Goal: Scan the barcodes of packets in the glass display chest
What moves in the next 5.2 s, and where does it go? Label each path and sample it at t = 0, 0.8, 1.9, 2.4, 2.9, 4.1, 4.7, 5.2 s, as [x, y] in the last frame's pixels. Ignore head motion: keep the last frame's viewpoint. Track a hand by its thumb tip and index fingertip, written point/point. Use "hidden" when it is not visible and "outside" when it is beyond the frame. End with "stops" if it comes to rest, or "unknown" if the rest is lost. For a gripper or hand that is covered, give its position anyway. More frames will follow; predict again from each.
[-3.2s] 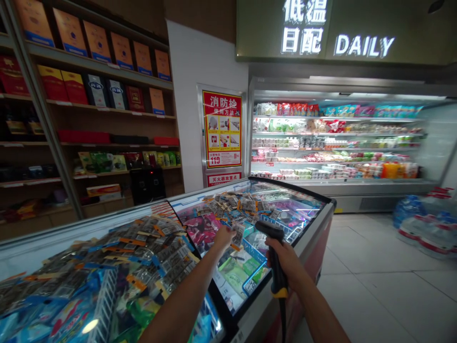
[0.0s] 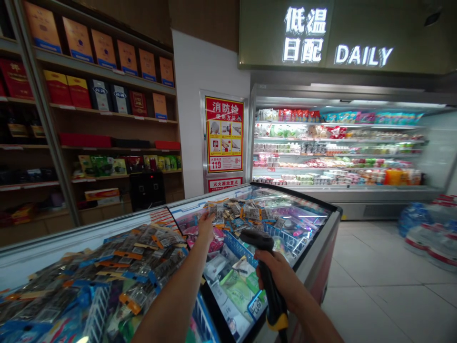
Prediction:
black and yellow barcode scanner: [266, 271] [264, 266] [291, 260] [283, 261] [270, 270] [263, 273] [260, 277] [260, 270]
clear dark snack packet with orange header: [215, 214] [175, 236] hidden hidden hidden hidden hidden hidden
clear dark snack packet with blue header: hidden hidden [239, 223] [230, 222] hidden [217, 218] [213, 217] [213, 216]
left hand: [216, 213]/[212, 211] [184, 237]/[180, 234] [244, 231]/[241, 220] [228, 221]/[231, 220] unknown
right hand: [254, 250]/[256, 261] [254, 249]/[255, 257] [282, 243]/[283, 252] [272, 244]/[273, 252] [259, 251]/[258, 259] [251, 255]/[254, 268] [249, 259]/[251, 271] [248, 254]/[252, 264]

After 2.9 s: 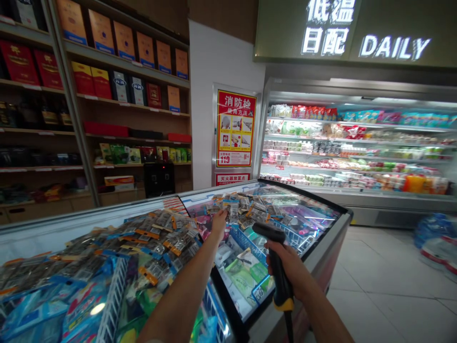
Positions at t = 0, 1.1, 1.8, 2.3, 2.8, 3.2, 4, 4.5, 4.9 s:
black and yellow barcode scanner: [276, 259] [270, 261] [266, 265] [267, 259] [265, 262] [263, 260] [266, 264] [268, 267] [268, 262]
right hand: [267, 241]/[265, 249] [259, 245]/[261, 256] [256, 247]/[258, 259] [256, 243]/[259, 252] [255, 242]/[256, 251] [253, 242]/[253, 252] [254, 248]/[257, 257] [257, 249]/[260, 261] [259, 246]/[261, 256]

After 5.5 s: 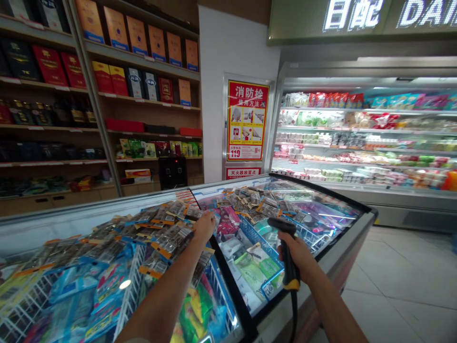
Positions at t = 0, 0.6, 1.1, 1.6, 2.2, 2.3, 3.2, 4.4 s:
black and yellow barcode scanner: [287, 247] [294, 244] [308, 246] [279, 252] [277, 261] [278, 256] [286, 248] [323, 251]
clear dark snack packet with blue header: [212, 217] [202, 209] [202, 221] [202, 221] [202, 221] [202, 221] hidden hidden
clear dark snack packet with colored header: hidden hidden [254, 211] [238, 203] [233, 203] [232, 204] hidden hidden
left hand: [214, 218]/[216, 217] [213, 210]/[213, 206] [260, 219]/[254, 216] [238, 202]/[236, 201] [232, 204]/[233, 201] [232, 204]/[232, 201] unknown
right hand: [277, 232]/[280, 241] [285, 230]/[286, 237] [298, 230]/[300, 240] [270, 234]/[271, 243] [267, 238]/[266, 250] [269, 234]/[267, 246] [278, 231]/[278, 240] [314, 234]/[311, 242]

